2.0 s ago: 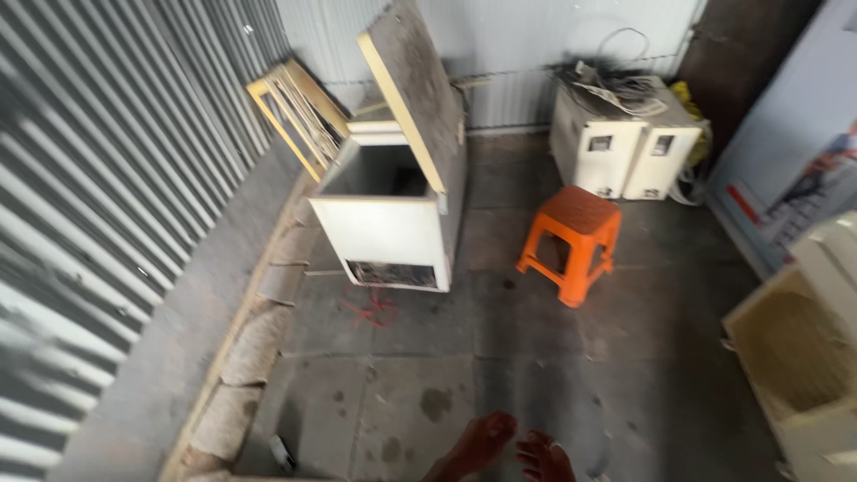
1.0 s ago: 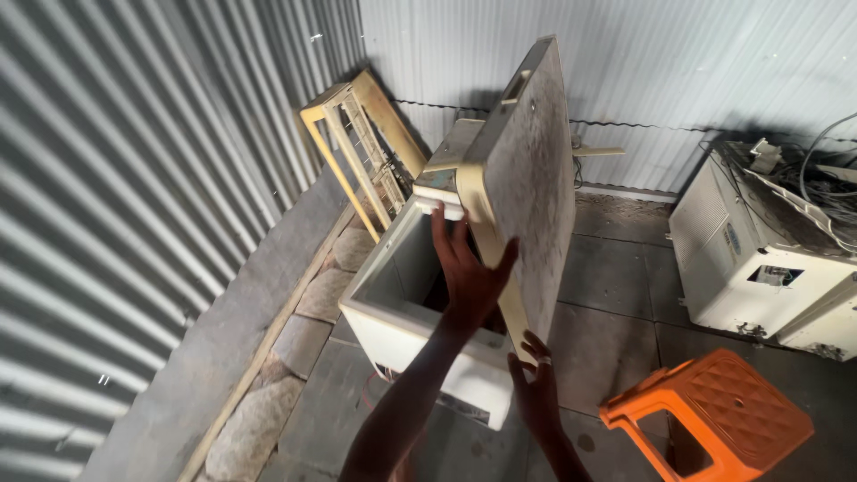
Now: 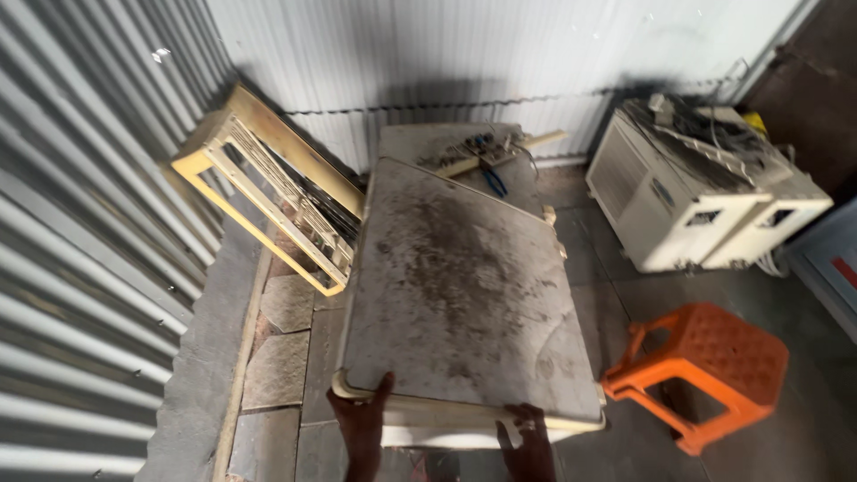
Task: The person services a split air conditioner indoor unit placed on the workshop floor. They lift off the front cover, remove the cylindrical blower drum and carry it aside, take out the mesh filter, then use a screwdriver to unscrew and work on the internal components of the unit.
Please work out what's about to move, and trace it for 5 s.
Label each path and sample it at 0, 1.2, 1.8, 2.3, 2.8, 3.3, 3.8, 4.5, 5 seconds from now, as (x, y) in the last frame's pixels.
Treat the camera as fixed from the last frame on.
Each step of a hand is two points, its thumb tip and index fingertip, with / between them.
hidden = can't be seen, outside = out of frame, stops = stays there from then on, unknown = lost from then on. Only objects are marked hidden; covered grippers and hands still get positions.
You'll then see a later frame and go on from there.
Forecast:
chest freezer lid: (462, 288) (436, 287) stops
left hand: (388, 378)/(350, 373) outside outside outside unknown
right hand: (500, 426)/(508, 408) outside outside unknown

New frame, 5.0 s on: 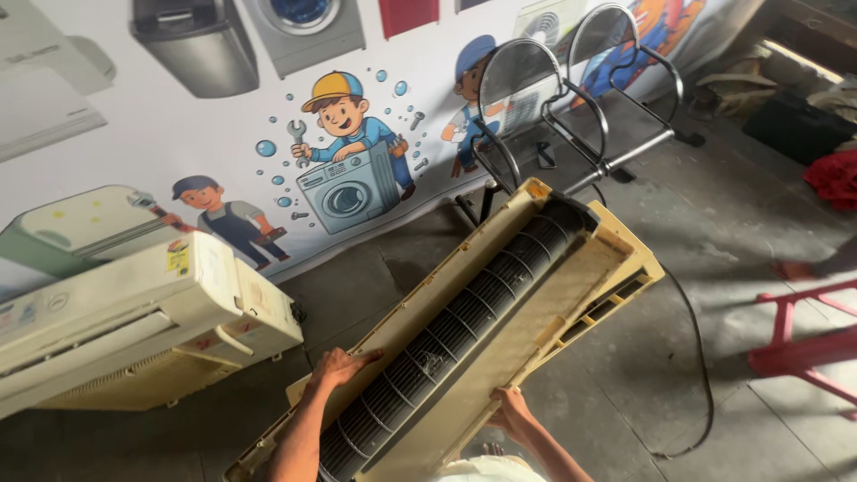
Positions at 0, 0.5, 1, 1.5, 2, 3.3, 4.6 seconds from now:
black blower drum in cream housing: (442, 351) (434, 368) (366, 464) outside outside hidden hidden
left hand: (381, 354)/(349, 372) (365, 389)/(327, 416) outside outside unknown
right hand: (491, 392)/(489, 384) (485, 395)/(485, 390) (440, 450)/(440, 459) outside outside outside unknown

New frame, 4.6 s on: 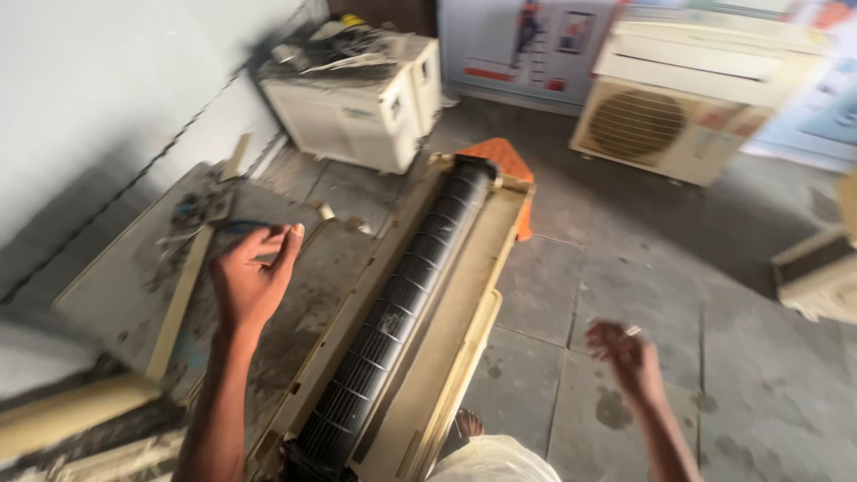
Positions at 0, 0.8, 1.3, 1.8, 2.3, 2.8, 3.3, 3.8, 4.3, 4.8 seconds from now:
left hand: (302, 234)/(295, 235) (676, 473)/(658, 476) (727, 431)/(702, 430) outside outside outside outside outside outside outside
right hand: (605, 331)/(591, 329) outside outside outside outside outside outside outside outside outside

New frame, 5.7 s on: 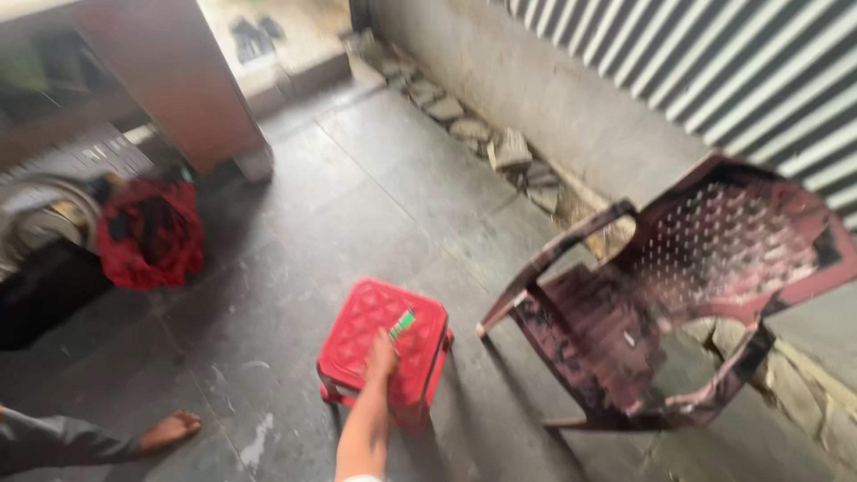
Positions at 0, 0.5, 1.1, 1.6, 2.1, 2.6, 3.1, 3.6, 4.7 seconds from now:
green-handled screwdriver: (398, 329) (436, 450) outside outside hidden outside outside hidden outside
left hand: (393, 333)/(394, 336) outside outside outside unknown
right hand: (450, 453)/(447, 449) outside outside outside unknown

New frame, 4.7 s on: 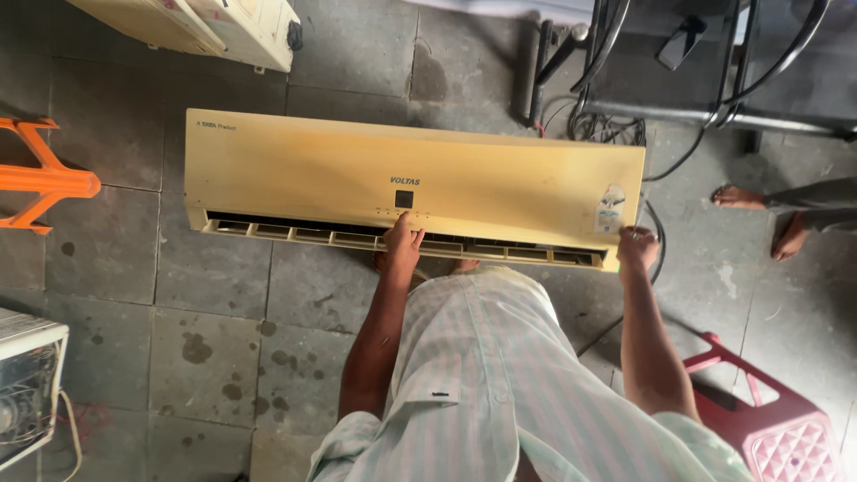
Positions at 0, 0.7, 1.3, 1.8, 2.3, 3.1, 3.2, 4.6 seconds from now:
green-handled screwdriver: (637, 238) (644, 239) (650, 242) (598, 246) (496, 233) (458, 227) (453, 229) (461, 131)
yellowed air conditioner front cover: (407, 177) (407, 175) (413, 177) (411, 172) (397, 172) (381, 172) (381, 173) (392, 102)
left hand: (405, 206)/(409, 214) (398, 202)/(404, 211) (373, 203)/(383, 211) (340, 195)/(353, 214) (268, 197)/(295, 193) (194, 162)/(189, 185) (194, 161)/(191, 188) (215, 80)/(162, 67)
right hand: (622, 223)/(630, 224) (625, 218)/(637, 226) (630, 226)/(637, 231) (581, 228)/(596, 228) (480, 223)/(484, 226) (443, 211)/(447, 220) (440, 212)/(443, 219) (456, 104)/(457, 114)

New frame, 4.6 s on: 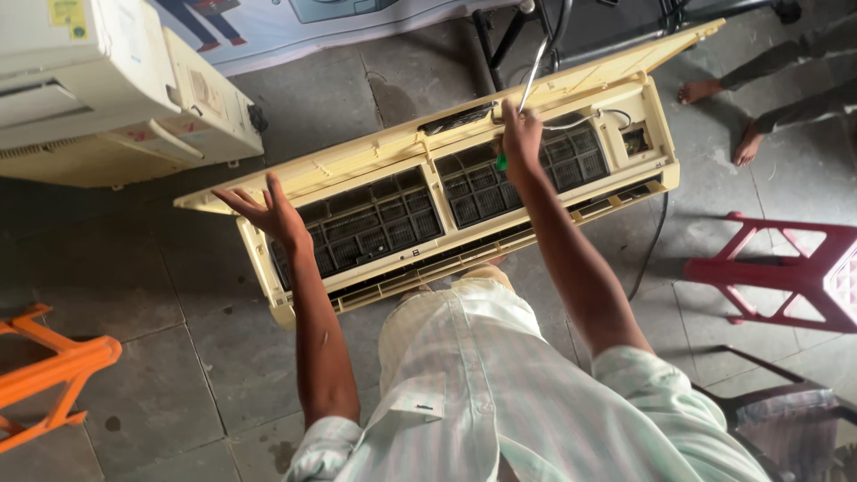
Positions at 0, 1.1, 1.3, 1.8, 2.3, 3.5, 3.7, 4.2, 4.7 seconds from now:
green-handled screwdriver: (516, 123) (437, 222) (436, 216) (450, 214) (447, 185) (462, 270) (502, 262) (563, 261) (614, 232)
black mesh air filter: (359, 224) (349, 232) (347, 228) (350, 224) (353, 226) (381, 253) (439, 248) (503, 217) (549, 196)
left hand: (272, 176)/(215, 186) (427, 239)/(421, 220) (416, 241)/(409, 225) (391, 252)/(389, 221) (380, 247)/(366, 234) (399, 304)/(400, 284) (409, 304)/(407, 283) (427, 234)/(375, 217) (526, 197)/(521, 189)
right hand: (505, 101)/(503, 111) (433, 225)/(441, 219) (427, 221)/(438, 212) (424, 216)/(438, 223) (421, 181)/(433, 191) (449, 258)/(446, 262) (488, 260)/(485, 256) (551, 250)/(548, 247) (605, 223)/(603, 218)

